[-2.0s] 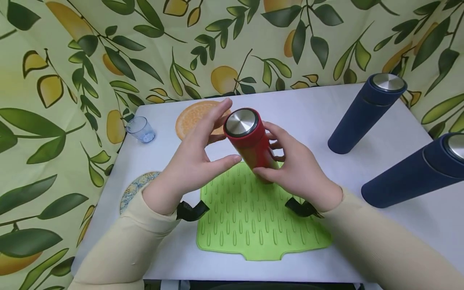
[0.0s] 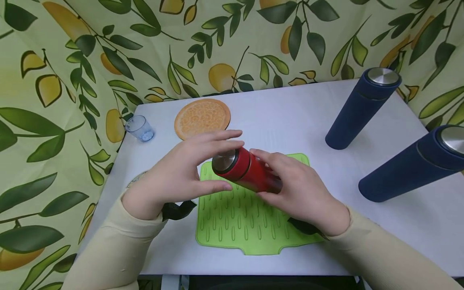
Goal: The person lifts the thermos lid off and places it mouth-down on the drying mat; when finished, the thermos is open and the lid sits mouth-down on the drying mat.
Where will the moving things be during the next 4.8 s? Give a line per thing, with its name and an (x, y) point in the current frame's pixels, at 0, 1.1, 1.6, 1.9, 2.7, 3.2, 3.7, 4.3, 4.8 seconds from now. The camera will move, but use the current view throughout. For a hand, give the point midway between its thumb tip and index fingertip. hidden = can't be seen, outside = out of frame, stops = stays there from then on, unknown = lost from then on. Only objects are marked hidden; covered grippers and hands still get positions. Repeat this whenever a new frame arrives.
red thermos body: (259, 176) (255, 174) (255, 175) (255, 174) (254, 174) (253, 177) (267, 149) (266, 117) (261, 114)
red thermos lid with steel top: (230, 162) (225, 162) (225, 160) (225, 160) (225, 161) (223, 165) (203, 148) (212, 171) (209, 174)
left hand: (238, 165) (231, 168) (233, 159) (233, 162) (231, 164) (227, 165) (206, 147) (220, 173) (217, 175)
right hand: (258, 174) (254, 173) (254, 173) (255, 172) (254, 173) (253, 174) (272, 147) (274, 114) (269, 112)

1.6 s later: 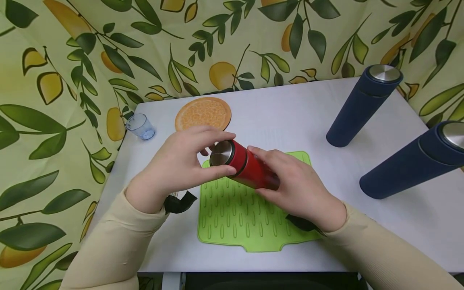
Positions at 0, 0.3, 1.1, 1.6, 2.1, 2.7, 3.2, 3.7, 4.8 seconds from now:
red thermos body: (257, 172) (258, 170) (257, 171) (255, 173) (269, 146) (267, 114) (261, 111) (260, 108) (262, 107)
red thermos lid with steel top: (228, 156) (229, 156) (229, 157) (226, 161) (207, 144) (213, 167) (210, 170) (210, 169) (214, 170)
left hand: (236, 156) (236, 159) (234, 161) (230, 162) (208, 144) (222, 170) (219, 173) (219, 172) (223, 172)
right hand: (256, 171) (257, 169) (256, 170) (255, 171) (274, 144) (275, 112) (271, 110) (269, 106) (355, 116)

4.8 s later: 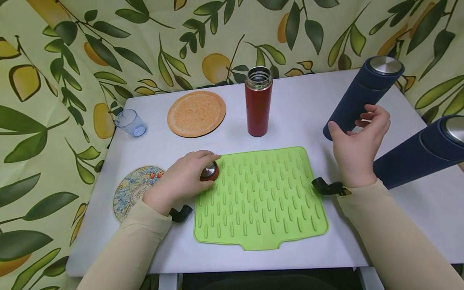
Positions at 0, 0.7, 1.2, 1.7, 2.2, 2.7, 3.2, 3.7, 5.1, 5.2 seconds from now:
navy blue thermos body: (355, 106) (352, 105) (317, 115) (283, 152) (272, 172) (271, 177) (272, 174) (269, 175) (264, 174) (266, 171)
navy blue thermos lid with steel top: (384, 71) (377, 71) (306, 89) (252, 143) (239, 168) (232, 174) (235, 174) (229, 173) (224, 172) (227, 168)
left hand: (218, 170) (226, 174) (234, 169) (239, 155) (241, 173) (236, 180) (238, 183) (238, 173) (234, 161) (234, 162)
right hand: (353, 111) (360, 101) (320, 112) (285, 152) (271, 174) (269, 180) (270, 176) stops

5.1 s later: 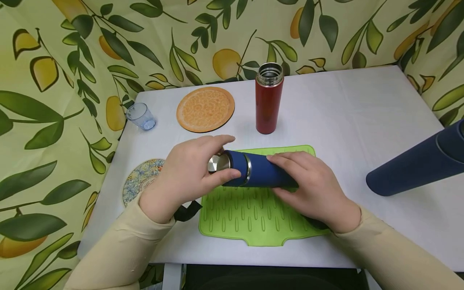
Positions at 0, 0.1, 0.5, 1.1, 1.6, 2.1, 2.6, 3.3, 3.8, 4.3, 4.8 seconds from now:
navy blue thermos body: (271, 172) (273, 168) (277, 166) (277, 167) (290, 149) (347, 109) (347, 107) (350, 104) stops
navy blue thermos lid with steel top: (232, 168) (235, 164) (240, 162) (237, 163) (230, 149) (256, 160) (268, 174) stops
left hand: (242, 157) (242, 158) (237, 170) (243, 162) (232, 144) (261, 159) (273, 175) (276, 174) (277, 176) stops
right hand: (274, 175) (275, 174) (278, 170) (278, 171) (301, 154) (348, 113) (352, 109) (356, 104) (360, 110) (352, 151) unknown

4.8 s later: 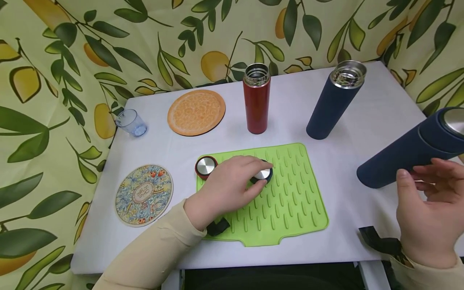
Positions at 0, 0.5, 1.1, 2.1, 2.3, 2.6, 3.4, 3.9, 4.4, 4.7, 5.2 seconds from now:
navy blue thermos body: (396, 159) (395, 158) (357, 158) (284, 173) (284, 174) (284, 176) (289, 173) stops
navy blue thermos lid with steel top: (446, 129) (443, 129) (359, 125) (254, 163) (254, 164) (250, 168) (256, 163) (252, 167) (258, 166) (254, 168) (253, 165)
left hand: (271, 175) (270, 172) (274, 161) (261, 165) (258, 171) (261, 169) (257, 169) (259, 158) (260, 169) (262, 170) (263, 167)

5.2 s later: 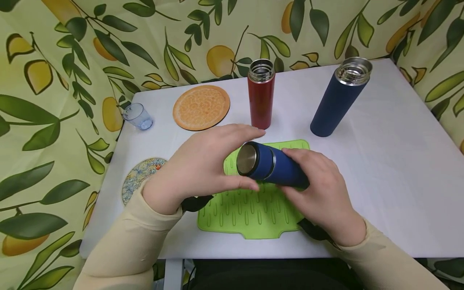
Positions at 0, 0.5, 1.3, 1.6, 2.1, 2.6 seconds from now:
navy blue thermos body: (289, 169) (288, 171) (288, 160) (324, 150) (384, 150) (393, 151)
navy blue thermos lid with steel top: (254, 160) (254, 165) (233, 161) (232, 176) (229, 193) (230, 195)
left hand: (264, 162) (262, 168) (242, 160) (241, 178) (234, 194) (234, 197)
right hand: (285, 169) (284, 170) (296, 163) (328, 153) (391, 147) (406, 149)

